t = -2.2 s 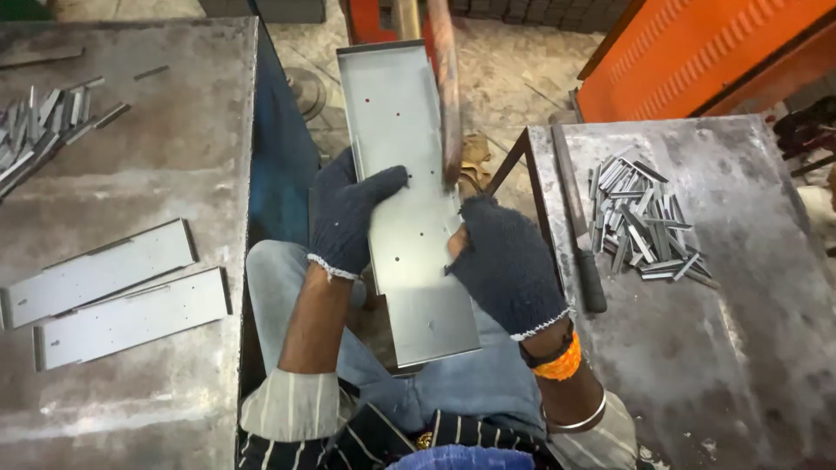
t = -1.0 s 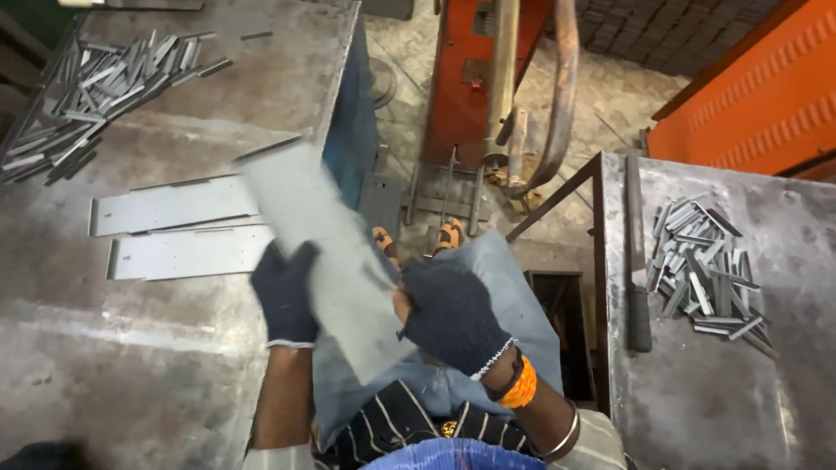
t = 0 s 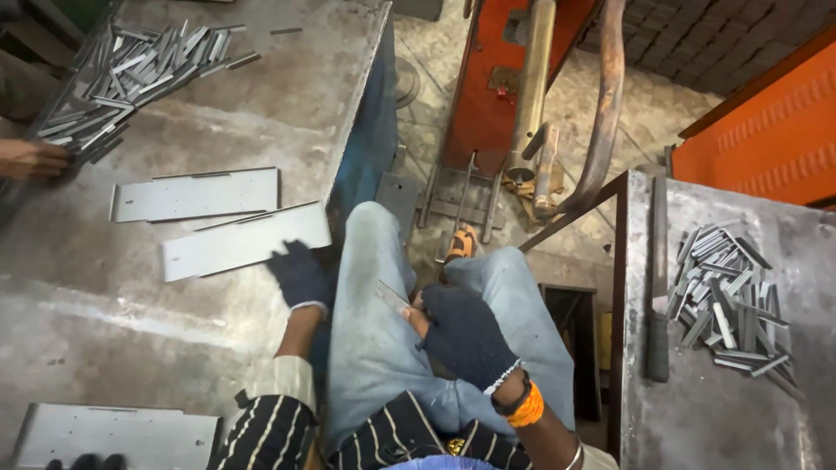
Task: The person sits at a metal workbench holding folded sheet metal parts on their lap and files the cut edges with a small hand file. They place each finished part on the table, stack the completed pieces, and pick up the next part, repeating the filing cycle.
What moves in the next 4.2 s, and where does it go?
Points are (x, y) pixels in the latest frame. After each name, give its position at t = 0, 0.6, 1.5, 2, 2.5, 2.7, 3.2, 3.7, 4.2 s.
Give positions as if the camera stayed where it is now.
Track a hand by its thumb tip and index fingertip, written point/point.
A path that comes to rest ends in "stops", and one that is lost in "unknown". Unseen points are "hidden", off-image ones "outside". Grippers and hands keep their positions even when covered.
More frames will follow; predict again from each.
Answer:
folded sheet metal tray: (246, 242) (277, 236) (335, 209) (550, 282) (581, 301) (583, 299) (575, 302) (530, 284) (542, 289)
small flat metal file: (393, 298) (415, 290) (526, 276) (656, 284) (654, 287) (653, 288) (648, 294) (543, 299) (521, 281)
small metal channel strip: hidden hidden hidden hidden hidden (720, 282) (711, 301) hidden hidden
left hand: (322, 258)/(294, 240) (314, 266)/(254, 240) (314, 216)/(308, 203) (493, 256)/(489, 241) (514, 269)/(511, 260) (517, 268)/(515, 258) (509, 270)/(512, 268) (498, 283)/(501, 272) (504, 288)/(503, 281)
right hand: (407, 311)/(421, 315) (431, 304)/(447, 312) (511, 293)/(504, 281) (675, 284)/(684, 296) (698, 277)/(707, 285) (695, 290)/(716, 305) (660, 294)/(660, 303) (528, 303)/(555, 290) (530, 302)/(534, 287)

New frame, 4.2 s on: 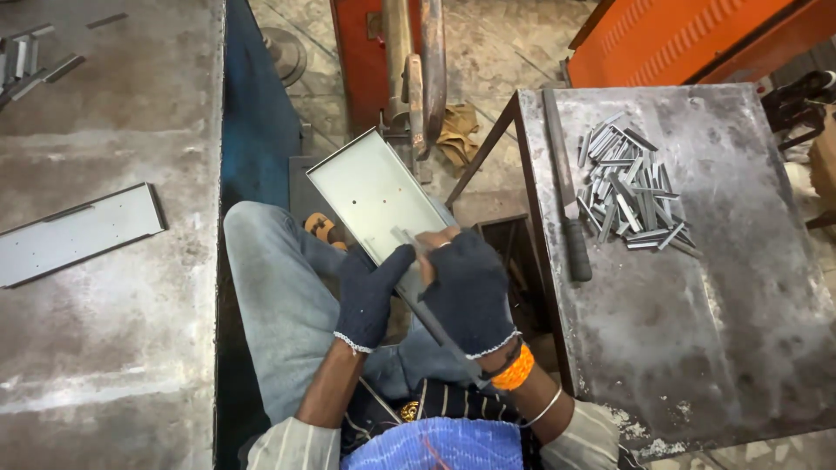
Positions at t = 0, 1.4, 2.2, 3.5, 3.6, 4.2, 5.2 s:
folded sheet metal tray: (400, 244) (410, 228) (390, 159) (192, 351) (133, 416) outside outside
folded sheet metal tray: (76, 236) (76, 236) (76, 236) (76, 236) (76, 236) (76, 236) (158, 286)
folded sheet metal tray: hidden hidden hidden (40, 243) (40, 243) (40, 243) (130, 280)
small flat metal file: (410, 242) (451, 188) hidden (273, 352) (254, 370) (268, 356) (287, 339)
small metal channel strip: hidden (445, 174) (441, 149) hidden hidden hidden hidden
left hand: (405, 253)/(407, 245) (405, 213)/(403, 194) (386, 141)/(391, 124) (190, 344)/(179, 338) (133, 408)/(130, 406) (163, 293)/(111, 279) (187, 280)/(95, 271)
right hand: (424, 259)/(423, 243) (446, 199)/(465, 214) (448, 194)/(458, 189) (295, 365)/(312, 350) (277, 379)/(295, 361) (283, 368)/(307, 354) (301, 351)/(324, 342)

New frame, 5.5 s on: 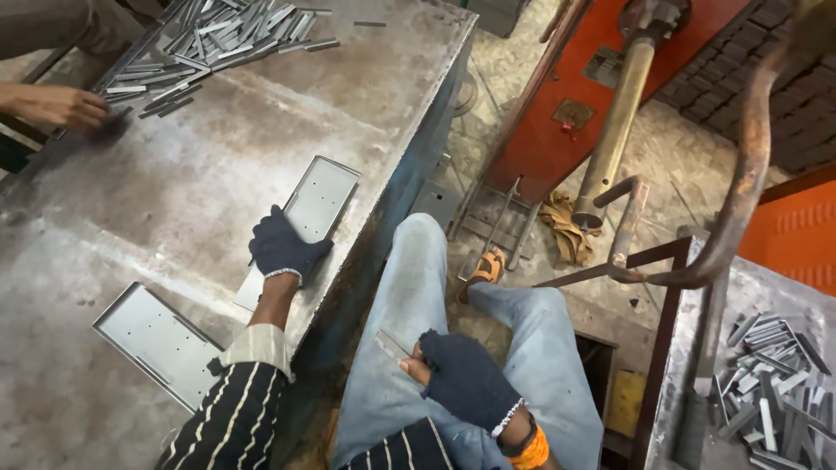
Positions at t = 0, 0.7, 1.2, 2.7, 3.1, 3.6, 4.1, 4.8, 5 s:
folded sheet metal tray: (299, 235) (329, 234) stops
folded sheet metal tray: (302, 230) (230, 272) (181, 361) (612, 352) (680, 373) (683, 354) (702, 370) (727, 384) (749, 383)
small flat metal file: (393, 349) (393, 346) (289, 305) hidden (700, 364) (605, 332) (649, 320) (655, 327) (670, 326)
small metal channel strip: hidden hidden hidden hidden (734, 373) (594, 307) (624, 314) (651, 318) (670, 315)
left hand: (329, 243)/(277, 210) (215, 262)/(199, 260) (174, 347)/(158, 350) (523, 295)/(521, 279) (554, 304)/(548, 280) (570, 315)/(571, 304) (568, 320)/(570, 311) (587, 331)/(574, 310) (603, 338)/(585, 308)
right hand: (403, 366)/(423, 365) (405, 362)/(424, 367) (297, 315)/(303, 314) (668, 363)/(675, 377) (724, 378)/(737, 385) (599, 337)/(611, 330) (629, 329)/(638, 325) (641, 351)/(660, 327) (659, 350)/(675, 334)

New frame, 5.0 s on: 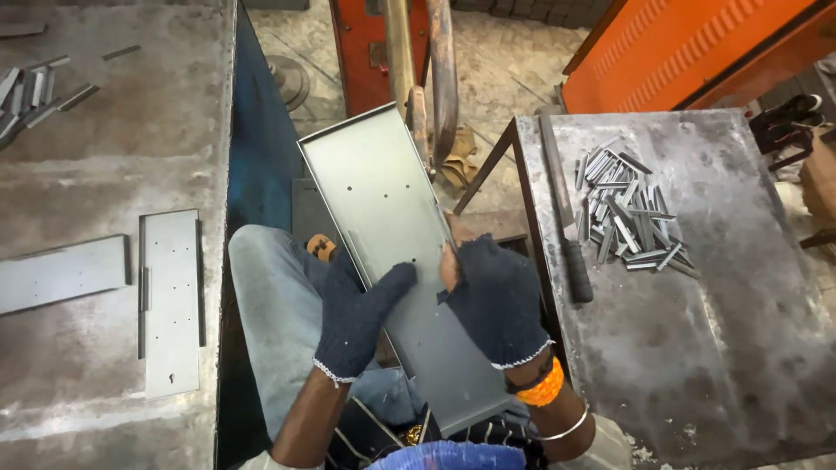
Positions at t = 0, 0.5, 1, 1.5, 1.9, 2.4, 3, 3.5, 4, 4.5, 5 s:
folded sheet metal tray: (402, 268) (424, 250) (416, 250) (396, 190) (403, 211) (264, 302) outside outside outside outside hidden
folded sheet metal tray: (59, 274) (59, 274) (59, 274) (59, 274) (59, 274) (59, 274) (59, 274) (59, 274) (111, 306) (146, 304) (219, 277)
small flat metal file: (445, 228) hidden hidden hidden hidden hidden (244, 358) (283, 334) (288, 335) (297, 326) (354, 264)
small metal channel strip: (440, 219) (455, 204) (450, 196) (440, 180) (446, 192) hidden hidden hidden hidden hidden hidden
left hand: (405, 269)/(390, 248) (411, 235)/(404, 211) (404, 227)/(398, 204) (389, 166)/(387, 144) (394, 194)/(393, 169) (290, 263)/(279, 242) outside (134, 303)/(118, 312) (157, 307)/(167, 321) (183, 329)/(149, 266) (188, 237)/(182, 222)
right hand: (446, 254)/(452, 233) (450, 229)/(468, 236) (450, 222)/(463, 230) (445, 219)/(454, 219) (452, 246)/(459, 247) (347, 276)/(363, 271) (259, 371)/(278, 361) (292, 344)/(308, 347) (298, 344)/(313, 347) (308, 334)/(325, 339) (361, 271)/(355, 265)

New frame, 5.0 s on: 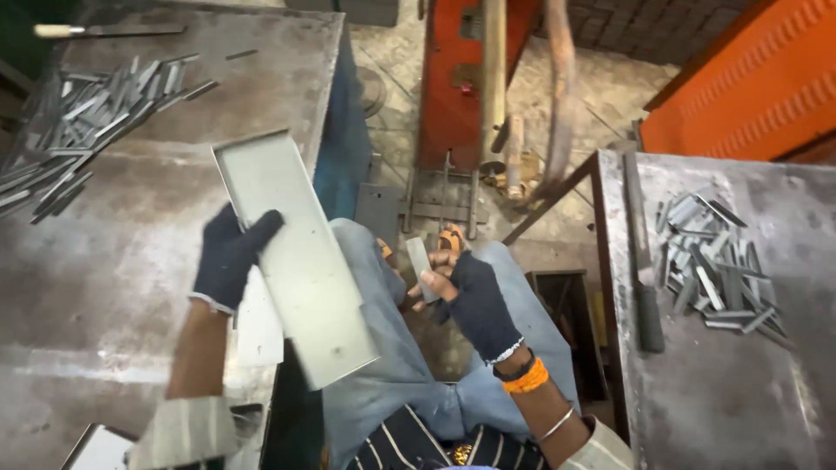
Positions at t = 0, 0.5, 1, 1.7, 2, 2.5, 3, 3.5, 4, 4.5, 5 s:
folded sheet metal tray: (295, 258) (502, 287) (549, 286) (548, 275) (554, 287) (554, 290) (556, 280) (580, 248) (571, 254) (545, 196) (539, 221)
small flat metal file: (421, 265) (552, 260) (635, 257) (579, 264) (536, 270) (542, 254) (550, 235) hidden hidden hidden hidden
small metal channel strip: hidden hidden hidden (514, 261) (519, 258) (529, 251) (542, 243) (550, 212) (555, 217) (550, 197) hidden
left hand: (275, 218)/(272, 203) (466, 260)/(468, 250) (494, 257)/(492, 246) (501, 272)/(507, 266) (496, 278)/(504, 275) (496, 284)/(494, 274) (497, 285)/(488, 268) (506, 240)/(501, 220) (508, 244)/(502, 226) (498, 177)/(502, 158) (491, 210)/(493, 185)
right hand: (427, 273)/(421, 266) (624, 278)/(641, 286) (661, 248)/(670, 249) (517, 286)/(532, 279) (533, 279)/(545, 267) (542, 287)/(543, 270) (542, 277)/(551, 242) (552, 238)/(561, 237) (553, 243)/(558, 239) (546, 241)/(559, 238) (537, 277)/(548, 279)

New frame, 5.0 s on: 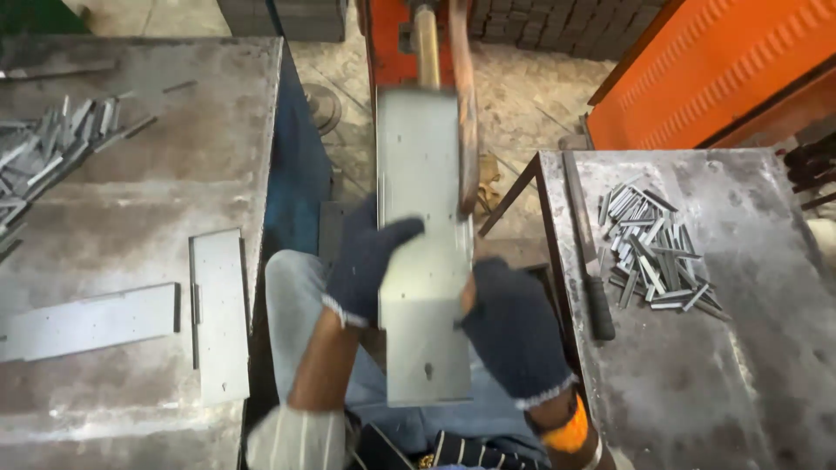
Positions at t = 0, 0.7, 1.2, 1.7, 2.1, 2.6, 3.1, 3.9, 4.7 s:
folded sheet metal tray: (219, 315) (219, 315) (219, 315) (208, 305) (201, 305) (334, 311) (482, 297) (473, 300) (452, 295)
folded sheet metal tray: (425, 245) (131, 445) outside outside outside hidden hidden hidden hidden
small flat metal file: hidden (293, 392) (267, 413) (291, 386) (307, 336) (447, 280) (591, 255) (553, 246) (446, 280)
small metal channel strip: hidden hidden hidden hidden hidden hidden hidden (538, 278) (435, 288)
left hand: (417, 229)/(418, 203) (216, 384)/(211, 382) outside (251, 312)/(171, 309) (248, 313)/(171, 314) (316, 292)/(312, 274) (467, 280)/(462, 267) (458, 285)/(454, 271) (455, 298)/(451, 289)
right hand: (467, 290)/(478, 291) (305, 395)/(326, 382) (279, 419)/(297, 411) (303, 391)/(317, 392) (327, 343)/(327, 337) (458, 292)/(457, 279) (603, 254)/(614, 260) (547, 249)/(553, 252) (452, 285)/(457, 280)

